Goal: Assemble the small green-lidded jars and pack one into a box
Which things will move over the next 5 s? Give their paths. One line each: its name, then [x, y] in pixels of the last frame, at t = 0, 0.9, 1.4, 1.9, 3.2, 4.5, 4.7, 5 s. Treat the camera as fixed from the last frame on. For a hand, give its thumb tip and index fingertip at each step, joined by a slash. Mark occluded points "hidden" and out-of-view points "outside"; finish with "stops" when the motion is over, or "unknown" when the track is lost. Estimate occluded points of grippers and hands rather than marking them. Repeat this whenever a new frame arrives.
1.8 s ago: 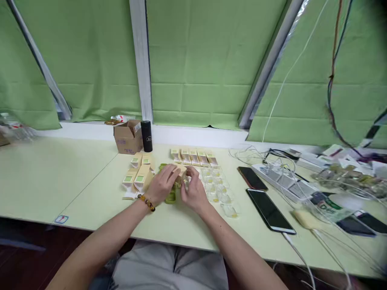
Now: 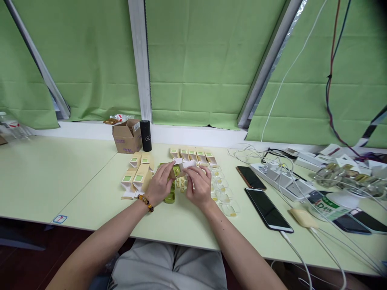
small cream carton with green label: [178, 170] [179, 170] [176, 170] [165, 161] [181, 166] [184, 165] stops
green jar lid: [177, 171] [184, 171] [187, 171] [185, 196] [183, 210] stops
clear plastic jar body: hidden hidden [182, 171] [182, 205] [182, 218] stops
left hand: [170, 177]/[174, 161] [172, 178]/[183, 167] [169, 175]/[179, 163] [165, 166]/[159, 152] [169, 167]/[171, 161] [175, 178]/[174, 163] [177, 176]/[175, 165] [172, 173]/[174, 165]
right hand: [189, 178]/[182, 171] [185, 174]/[185, 176] [193, 170]/[194, 172] [183, 190]/[188, 190] [184, 172]/[180, 169] [186, 169]/[185, 168] stops

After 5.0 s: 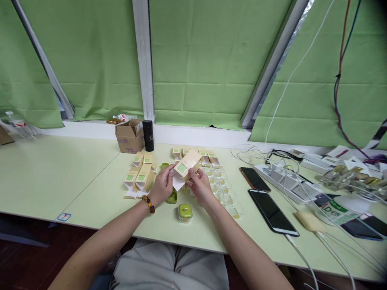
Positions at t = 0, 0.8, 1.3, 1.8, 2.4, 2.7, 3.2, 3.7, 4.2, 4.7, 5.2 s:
small cream carton with green label: [187, 164] [189, 170] [187, 166] [179, 170] [161, 149] [164, 150] [169, 152] stops
green jar lid: [185, 210] [185, 210] [185, 210] [185, 210] [185, 210] [185, 210] [185, 210] [186, 193] [180, 169] [181, 170] [188, 166]
clear plastic jar body: [185, 218] [185, 218] [185, 218] [185, 218] [185, 218] [185, 218] [185, 218] [187, 200] [185, 174] [184, 175] [189, 174]
left hand: [175, 173]/[177, 165] [175, 171]/[176, 166] [177, 173]/[176, 170] [165, 167]/[171, 168] [162, 148]/[157, 144] unknown
right hand: [190, 168]/[190, 169] [191, 169]/[192, 169] [187, 174]/[190, 167] [192, 173]/[193, 166] [193, 170]/[194, 166] [193, 169]/[194, 166] [198, 168]/[199, 165] [198, 168]/[200, 165] [184, 178]/[188, 168] [182, 181]/[186, 168] [189, 173]/[191, 164]

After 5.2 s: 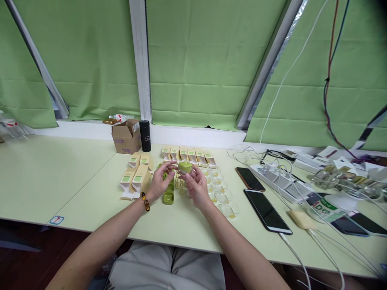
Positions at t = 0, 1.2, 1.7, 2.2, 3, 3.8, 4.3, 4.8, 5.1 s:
green jar lid: [185, 167] [180, 174] [181, 174] [195, 170] [215, 160] [215, 163] [200, 167] [184, 170] [179, 166]
clear plastic jar body: [185, 174] [177, 175] [176, 175] [176, 173] [172, 164] [209, 221] [210, 220] [210, 220] [212, 215]
white roller insert: hidden hidden hidden [190, 170] [209, 159] [210, 162] [195, 168] [180, 173] [175, 169]
left hand: [176, 172]/[176, 162] [179, 181]/[179, 167] [179, 182]/[181, 169] [175, 179]/[176, 166] [167, 163]/[171, 170] [207, 226]/[204, 223] [188, 183]/[189, 167] [180, 178]/[180, 165] [179, 175]/[176, 161]
right hand: [185, 174]/[188, 164] [185, 177]/[183, 170] [187, 175]/[185, 176] [200, 167]/[199, 168] [213, 162]/[214, 160] [214, 165]/[217, 164] [199, 168]/[203, 168] [185, 168]/[186, 170] [200, 204]/[199, 201]

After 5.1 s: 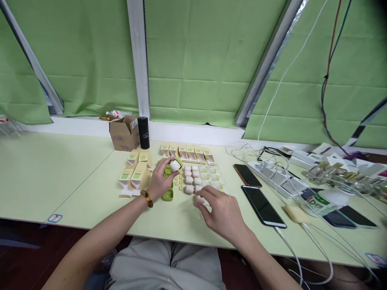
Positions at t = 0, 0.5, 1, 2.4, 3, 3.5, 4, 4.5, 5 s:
white roller insert: [174, 166] [174, 165] [176, 167] [175, 167] [179, 170] [178, 170] [181, 169] [182, 168] [191, 162]
right hand: [198, 200]/[197, 197] [225, 212]/[219, 216] [194, 183]/[192, 176] [182, 174]/[184, 160] [182, 174]/[177, 165] [180, 174]/[175, 164] [181, 173]/[179, 165] [182, 170]/[181, 165] [194, 163]/[191, 160]

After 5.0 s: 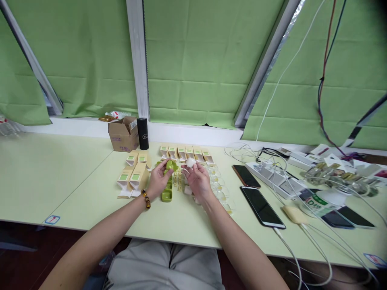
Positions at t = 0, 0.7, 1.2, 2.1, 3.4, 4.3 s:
green jar lid: [171, 166] [165, 163] [169, 163] [170, 166] [178, 171] [179, 172]
white roller insert: [190, 163] [184, 169] [186, 192] [188, 199] hidden hidden
left hand: [173, 169]/[170, 158] [168, 165]/[163, 155] [170, 167]/[166, 157] [174, 172]/[168, 161] [171, 170]/[171, 170] [173, 172]/[173, 173]
right hand: [193, 163]/[190, 161] [182, 172]/[187, 164] [191, 196]/[182, 189] [198, 195]/[191, 189] [179, 177]/[180, 165] [180, 178]/[178, 165]

